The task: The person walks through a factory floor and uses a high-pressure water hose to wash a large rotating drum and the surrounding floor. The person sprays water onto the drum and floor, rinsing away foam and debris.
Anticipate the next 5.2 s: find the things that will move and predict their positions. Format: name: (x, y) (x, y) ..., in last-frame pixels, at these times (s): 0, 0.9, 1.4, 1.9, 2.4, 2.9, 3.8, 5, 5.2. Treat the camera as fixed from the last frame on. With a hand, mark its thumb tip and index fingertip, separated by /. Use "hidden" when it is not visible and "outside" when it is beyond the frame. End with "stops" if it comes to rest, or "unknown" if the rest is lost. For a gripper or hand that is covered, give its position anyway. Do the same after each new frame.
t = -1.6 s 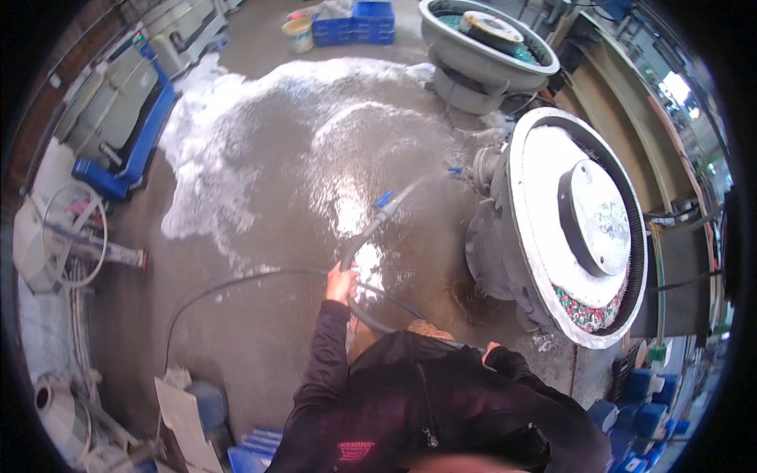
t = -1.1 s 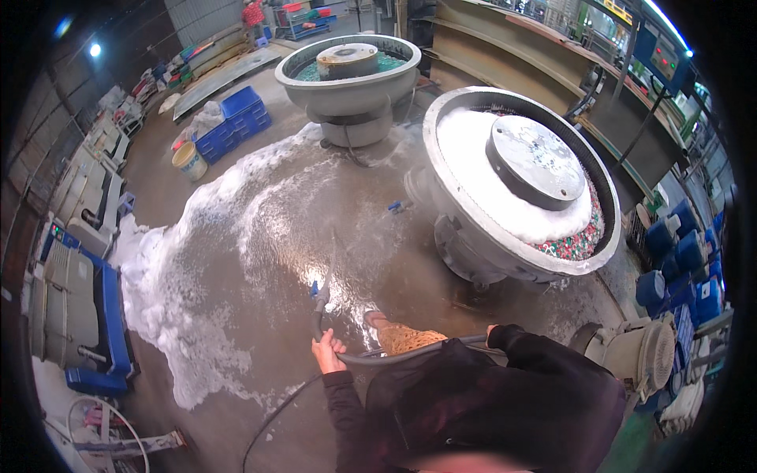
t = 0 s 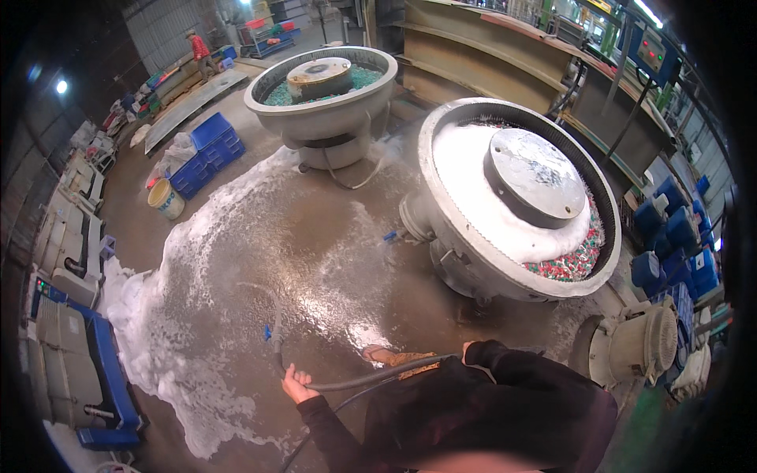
grey water hose with blue valve nozzle: (280, 358) outside (309, 460) (423, 443) (470, 438) (501, 398) (546, 378) (555, 359) (617, 387)
left hand: (291, 364)/(290, 366) outside (331, 470)/outside (459, 454)/(454, 460) (540, 460)/(531, 466) (594, 438)/(584, 440) (618, 406)/(607, 409) (627, 387)/(617, 391) (624, 388)/(615, 391)
right hand: (463, 365)/(468, 356) (468, 384)/(468, 373) (508, 392)/(509, 384) (559, 409)/(559, 401) (562, 414)/(562, 405) (553, 412)/(551, 403) (583, 395)/(579, 388) stops

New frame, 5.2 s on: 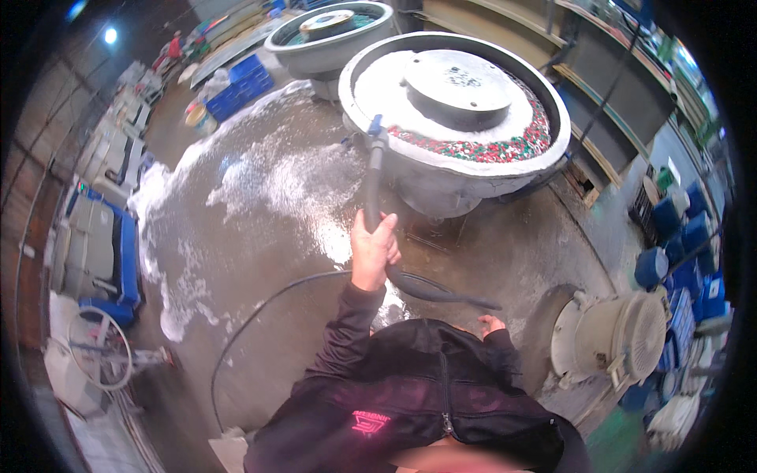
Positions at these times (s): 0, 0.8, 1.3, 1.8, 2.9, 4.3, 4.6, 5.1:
grey water hose with blue valve nozzle: (371, 201) (337, 180) (315, 153) (356, 152) (530, 220) (592, 149) (592, 153) (594, 162)
left hand: (394, 215)/(382, 217) (358, 192)/(348, 194) (329, 167)/(322, 166) (360, 172)/(356, 171) (547, 162)/(547, 159) (602, 161)/(597, 162) (601, 162)/(597, 162) (606, 176)/(600, 176)
right hand: (484, 329)/(481, 317) (476, 287)/(474, 264) (447, 273)/(446, 253) (447, 276)/(456, 251) (512, 367)/(515, 366) (625, 240)/(625, 229) (622, 226)/(620, 215) (606, 202)/(604, 189)

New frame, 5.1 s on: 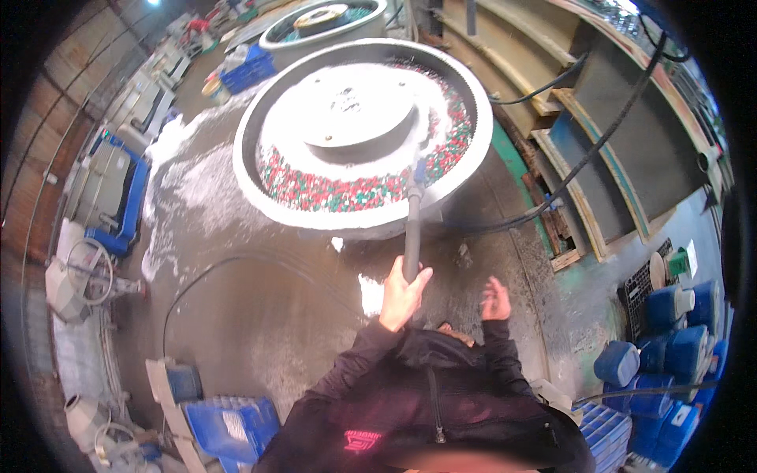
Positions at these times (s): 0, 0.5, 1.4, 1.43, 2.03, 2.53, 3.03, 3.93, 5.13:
grey water hose with blue valve nozzle: (412, 246) (358, 284) (335, 266) (333, 267) (348, 261) (345, 256) (344, 259) (356, 287) (278, 269)
left hand: (428, 272)/(418, 269) (371, 312)/(363, 303) (346, 289)/(339, 284) (345, 290)/(338, 285) (359, 284)/(353, 280) (358, 281)/(350, 278) (358, 281)/(349, 282) (367, 307)/(361, 304) (299, 278)/(293, 277)
right hand: (492, 295)/(493, 278) (377, 248)/(381, 235) (418, 308)/(416, 284) (429, 319)/(427, 294) (470, 378)/(476, 373) (478, 374)/(483, 371) (474, 368)/(478, 366) outside (439, 310)/(435, 296)

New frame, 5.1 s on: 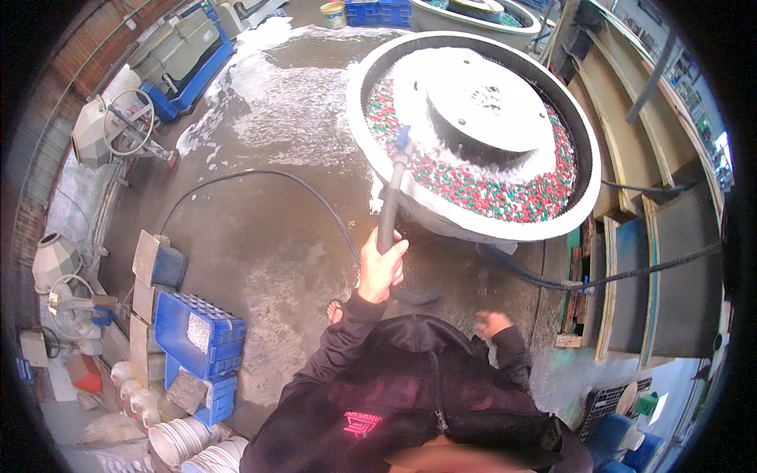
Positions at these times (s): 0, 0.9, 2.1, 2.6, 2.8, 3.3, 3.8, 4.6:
grey water hose with blue valve nozzle: (387, 222) (286, 172) (304, 116) (291, 98) (290, 93) (308, 107) (341, 173) (394, 192)
left hand: (405, 243)/(397, 238) (256, 180)/(263, 170) (276, 108)/(280, 107) (261, 91)/(262, 91) (263, 88)/(264, 88) (282, 104)/(284, 102) (306, 180)/(311, 174) (370, 213)/(369, 206)
right hand: (475, 329)/(476, 314) (303, 278)/(308, 275) (294, 202)/(303, 206) (277, 179)/(285, 180) (273, 176)/(282, 176) (272, 197)/(284, 194) (299, 265)/(317, 259) (346, 312)/(363, 302)

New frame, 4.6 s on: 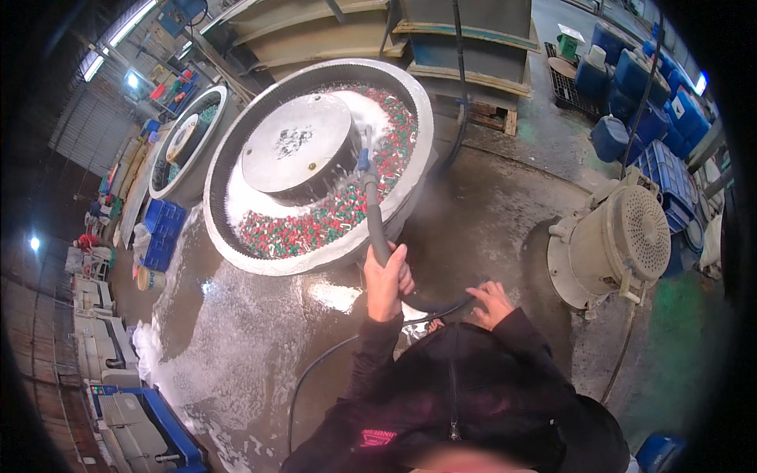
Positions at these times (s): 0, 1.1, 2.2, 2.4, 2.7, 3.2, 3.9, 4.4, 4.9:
grey water hose with blue valve nozzle: (377, 234) (467, 103) (430, 49) (433, 46) (426, 39) (423, 34) (459, 61) (458, 33) (407, 27)
left hand: (405, 249)/(395, 250) (486, 105)/(480, 110) (447, 48)/(444, 50) (451, 45)/(447, 46) (442, 40)/(438, 40) (439, 36)/(435, 36) (474, 60)/(457, 66) (473, 34)/(456, 37) (418, 24)/(415, 27)
right hand: (482, 311)/(476, 292) (580, 170)/(573, 161) (490, 68)/(481, 66) (488, 72)/(480, 72) (492, 74)/(485, 77) (503, 70)/(496, 70) (497, 92)/(491, 95) (505, 84)/(501, 86) (451, 48)/(443, 45)

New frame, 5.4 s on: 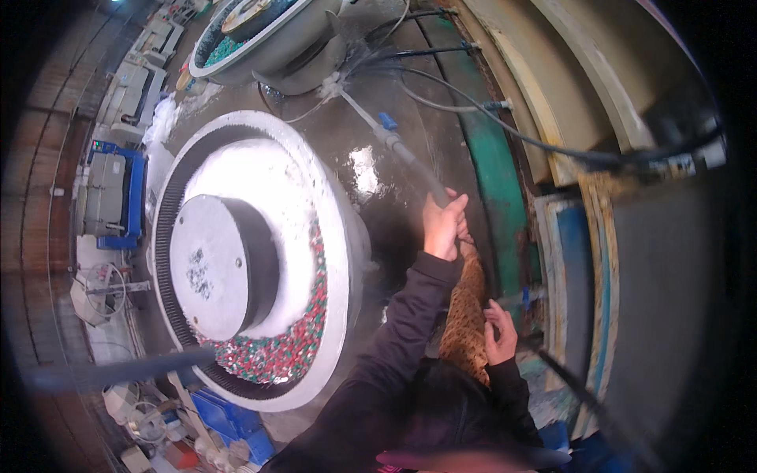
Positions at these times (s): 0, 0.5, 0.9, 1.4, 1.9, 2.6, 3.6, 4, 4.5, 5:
grey water hose with blue valve nozzle: (433, 184) (397, 137) (393, 159) (413, 230) (392, 406) (306, 457) (215, 423) (208, 378) (188, 368) (172, 344)
left hand: (464, 198)/(452, 195) (416, 142)/(409, 141) (412, 171)/(407, 169) (428, 252)/(409, 239) (409, 416)/(391, 412) (317, 461)/(309, 458) (220, 427)/(221, 425) (196, 396)/(198, 392) (191, 371)/(191, 369) (162, 348)/(162, 347)
right hand: (490, 323)/(492, 302) (536, 225)/(529, 215) (520, 204)/(510, 196) (489, 197)/(477, 193) (432, 373)/(419, 375) (383, 423)/(381, 419) (393, 414)/(384, 398) (306, 381)/(308, 378) (282, 380)/(283, 375) (251, 353)/(254, 346)

